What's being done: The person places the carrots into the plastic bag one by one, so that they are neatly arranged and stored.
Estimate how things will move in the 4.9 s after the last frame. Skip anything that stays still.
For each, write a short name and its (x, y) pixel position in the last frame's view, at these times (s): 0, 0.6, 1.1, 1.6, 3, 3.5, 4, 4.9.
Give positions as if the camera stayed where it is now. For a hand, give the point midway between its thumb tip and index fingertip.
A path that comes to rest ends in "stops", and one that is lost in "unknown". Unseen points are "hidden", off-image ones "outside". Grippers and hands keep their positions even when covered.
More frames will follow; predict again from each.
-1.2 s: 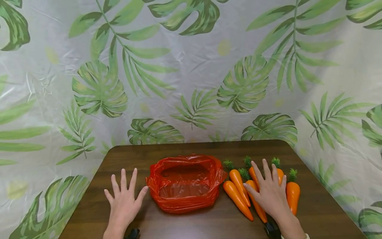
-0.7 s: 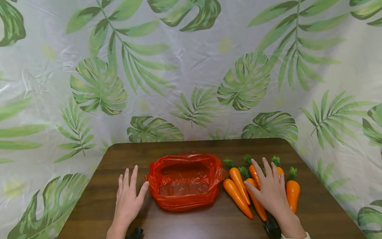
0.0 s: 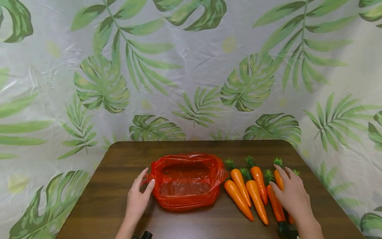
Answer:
orange toy carrot: (291, 218) (291, 218) (291, 218) (293, 208) (286, 188) (269, 180) (248, 166) (209, 157)
left hand: (154, 173) (156, 174) (157, 175) (155, 175) (155, 182) stops
right hand: (273, 172) (285, 178) (289, 181) (292, 184) (287, 171) (270, 160) (248, 152) (207, 149)

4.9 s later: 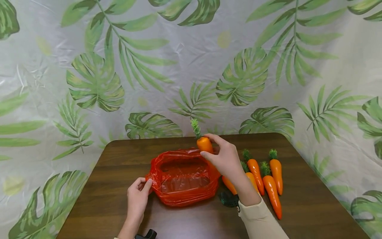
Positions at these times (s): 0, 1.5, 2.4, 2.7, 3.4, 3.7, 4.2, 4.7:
orange toy carrot: (208, 152) (187, 187) (186, 188) (190, 187) stops
right hand: (205, 144) (186, 185) (185, 185) (185, 179) (205, 160) (224, 157) (251, 158) (266, 158)

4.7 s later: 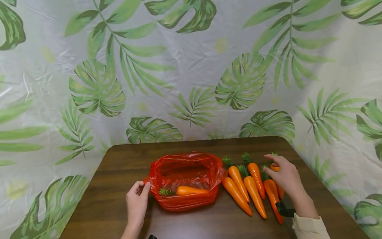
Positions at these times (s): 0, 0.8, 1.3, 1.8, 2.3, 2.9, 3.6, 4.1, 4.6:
orange toy carrot: (278, 177) (278, 177) (278, 178) (279, 180) (281, 178) (279, 175) (273, 167) (264, 162) (257, 159)
right hand: (265, 162) (276, 166) (276, 169) (277, 170) (279, 168) (278, 165) (270, 157) (262, 153) (254, 150)

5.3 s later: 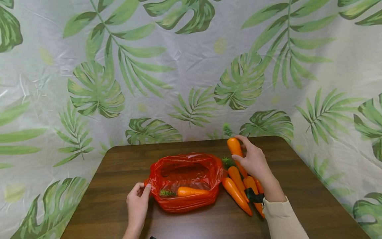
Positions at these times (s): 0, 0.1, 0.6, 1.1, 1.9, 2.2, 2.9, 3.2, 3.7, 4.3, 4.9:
orange toy carrot: (238, 155) (235, 155) (222, 153) (207, 152) (190, 172) (190, 177) (189, 183) stops
right hand: (235, 146) (232, 146) (219, 145) (205, 146) (188, 168) (188, 174) (188, 179) (189, 182) (190, 182) (188, 176) (192, 168)

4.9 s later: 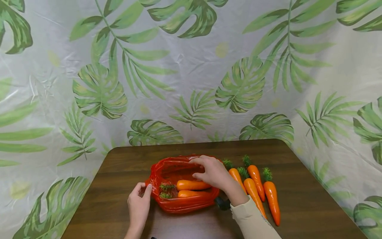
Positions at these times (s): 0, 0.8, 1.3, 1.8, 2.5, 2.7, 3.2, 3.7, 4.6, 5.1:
orange toy carrot: (272, 200) (272, 200) (272, 200) (272, 200) (272, 200) (272, 200) (272, 200) (272, 197) (273, 193) (273, 190)
right hand: (193, 168) (211, 162) (225, 163) (240, 168) (256, 175) (260, 177) (265, 183) (265, 185) (267, 181) (267, 177)

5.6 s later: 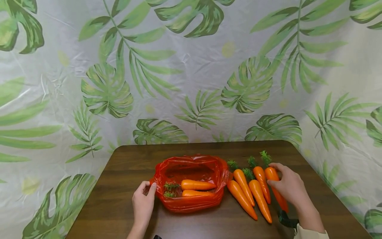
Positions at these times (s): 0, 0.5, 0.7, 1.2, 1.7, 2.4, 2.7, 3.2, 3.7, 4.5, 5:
orange toy carrot: (276, 186) (268, 177) (265, 175) (256, 169) (247, 166) (231, 161) (224, 161) (210, 158) (201, 160) (191, 165) (192, 175)
right hand: (269, 172) (262, 163) (258, 161) (251, 157) (241, 155) (225, 153) (218, 153) (205, 153) (196, 156) (187, 163) (189, 172)

